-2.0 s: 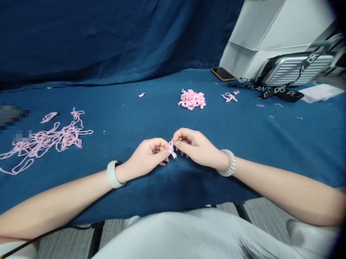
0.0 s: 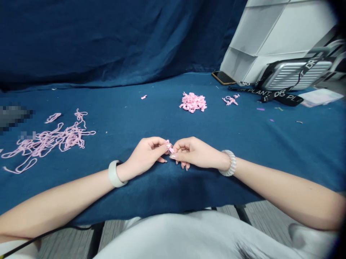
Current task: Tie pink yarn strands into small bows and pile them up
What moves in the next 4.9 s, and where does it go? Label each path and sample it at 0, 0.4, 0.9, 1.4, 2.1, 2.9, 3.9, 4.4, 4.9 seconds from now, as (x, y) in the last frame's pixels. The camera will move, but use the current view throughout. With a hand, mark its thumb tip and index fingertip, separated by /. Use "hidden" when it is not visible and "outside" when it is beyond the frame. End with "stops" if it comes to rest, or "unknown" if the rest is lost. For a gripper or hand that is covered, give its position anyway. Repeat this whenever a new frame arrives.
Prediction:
small pink yarn bow: (169, 147) (169, 147) (172, 141) (175, 151) (173, 151) (172, 149) (170, 147) (172, 144) (172, 143)
left hand: (173, 146)/(171, 150) (173, 145)/(169, 152) (163, 131)/(170, 145) (176, 152)/(175, 162) (174, 154)/(172, 161) (176, 151)/(171, 155) (169, 141)/(169, 152) (171, 144)/(168, 152) (170, 144)/(168, 152)
right hand: (169, 157)/(174, 158) (168, 159)/(173, 156) (172, 147)/(176, 152) (182, 150)/(185, 153) (172, 150)/(178, 158) (172, 147)/(177, 154) (172, 144)/(177, 152) (173, 147)/(177, 150) (177, 146)/(179, 147)

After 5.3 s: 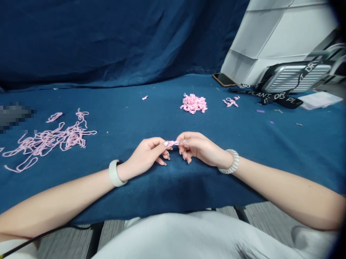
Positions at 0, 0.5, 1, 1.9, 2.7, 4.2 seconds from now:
small pink yarn bow: (172, 143) (172, 144) (172, 145) (158, 114) (138, 97) (138, 97)
left hand: (170, 142)/(169, 151) (171, 145)/(169, 152) (170, 144)/(168, 152) (156, 116)/(156, 118) (125, 86)/(127, 89) (90, 134)/(89, 134)
right hand: (178, 143)/(180, 147) (174, 143)/(178, 150) (175, 143)/(178, 149) (173, 144)/(175, 150) (172, 149)/(172, 154) (172, 154)/(173, 158)

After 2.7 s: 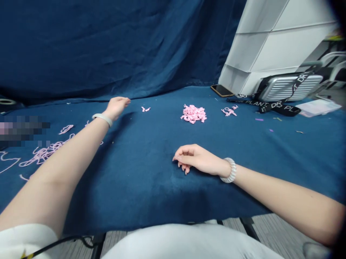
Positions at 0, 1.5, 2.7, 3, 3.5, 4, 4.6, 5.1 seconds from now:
pink yarn strand: hidden (97, 144) (146, 126) (158, 136) (167, 144) (172, 146) (185, 161) (172, 152)
left hand: (130, 100)/(132, 102) (97, 144)/(96, 144) (146, 111)/(146, 104) (141, 132)/(140, 128) (136, 150)/(137, 150) (128, 147)/(128, 155) (170, 162)/(170, 159) (167, 150)/(167, 155)
right hand: (174, 158)/(174, 163) (174, 163)/(175, 167) (147, 143)/(145, 148) (179, 140)/(177, 145) (198, 137)/(206, 147) (242, 110)/(242, 140) (195, 144)/(188, 136) (178, 155)/(173, 152)

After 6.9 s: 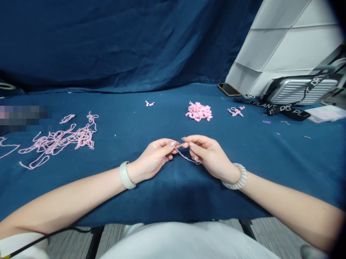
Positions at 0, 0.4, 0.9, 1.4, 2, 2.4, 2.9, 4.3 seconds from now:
pink yarn strand: (185, 158) (180, 151) (183, 156) (182, 157) (185, 162) (181, 157) (179, 156) (177, 154)
left hand: (178, 144)/(178, 146) (177, 144)/(179, 144) (182, 156)/(186, 156) (182, 156)/(187, 157) (179, 149)/(181, 147) (180, 152)/(181, 150) (181, 152)/(182, 150) (180, 149)/(177, 153)
right hand: (188, 144)/(183, 140) (185, 159)/(180, 157) (180, 156)/(183, 164) (179, 159)/(183, 166) (185, 150)/(182, 152) (183, 148)/(186, 155) (179, 151)/(187, 159) (180, 148)/(182, 156)

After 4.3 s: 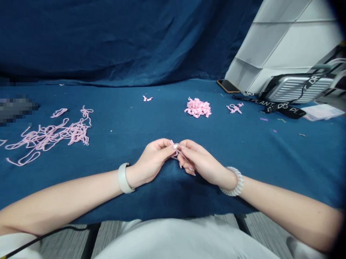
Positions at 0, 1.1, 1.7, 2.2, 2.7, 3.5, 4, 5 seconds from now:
pink yarn strand: (175, 150) (172, 151) (172, 152) (174, 154) (181, 164) (167, 148) (168, 147) (174, 139)
left hand: (179, 145)/(175, 150) (170, 130)/(165, 135) (179, 141)/(178, 143) (180, 140)/(176, 144) (191, 156)/(185, 162) (173, 133)/(173, 138) (170, 130)/(170, 134) (160, 131)/(155, 136)
right hand: (178, 144)/(180, 152) (178, 163)/(177, 170) (175, 164)/(176, 171) (190, 144)/(187, 136) (183, 150)/(184, 155) (175, 173)/(173, 167) (169, 170)/(175, 164) (190, 139)/(189, 142)

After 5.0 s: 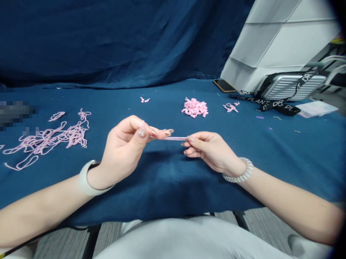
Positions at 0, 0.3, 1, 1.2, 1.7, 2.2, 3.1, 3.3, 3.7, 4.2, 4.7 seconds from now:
pink yarn strand: (170, 139) (182, 148) (173, 146) (178, 150) (180, 151) (178, 148) (177, 160) (177, 161) (177, 162) (181, 167) (181, 166)
left hand: (155, 132)/(151, 137) (171, 170)/(163, 165) (155, 127)/(154, 131) (162, 134)/(159, 140) (167, 139)/(159, 149) (169, 138)/(164, 146) (178, 146)/(176, 153) (178, 147)/(176, 154) (180, 150)/(178, 159) (186, 167)/(183, 173) (185, 168)/(180, 174)
right hand: (187, 138)/(186, 142) (183, 141)/(184, 146) (196, 145)/(197, 154) (197, 141)/(206, 156) (197, 140)/(207, 152) (188, 137)/(190, 142) (182, 154)/(186, 157) (185, 153)/(185, 158) (187, 157)/(186, 159) (188, 160)/(186, 162) (187, 163)/(186, 165)

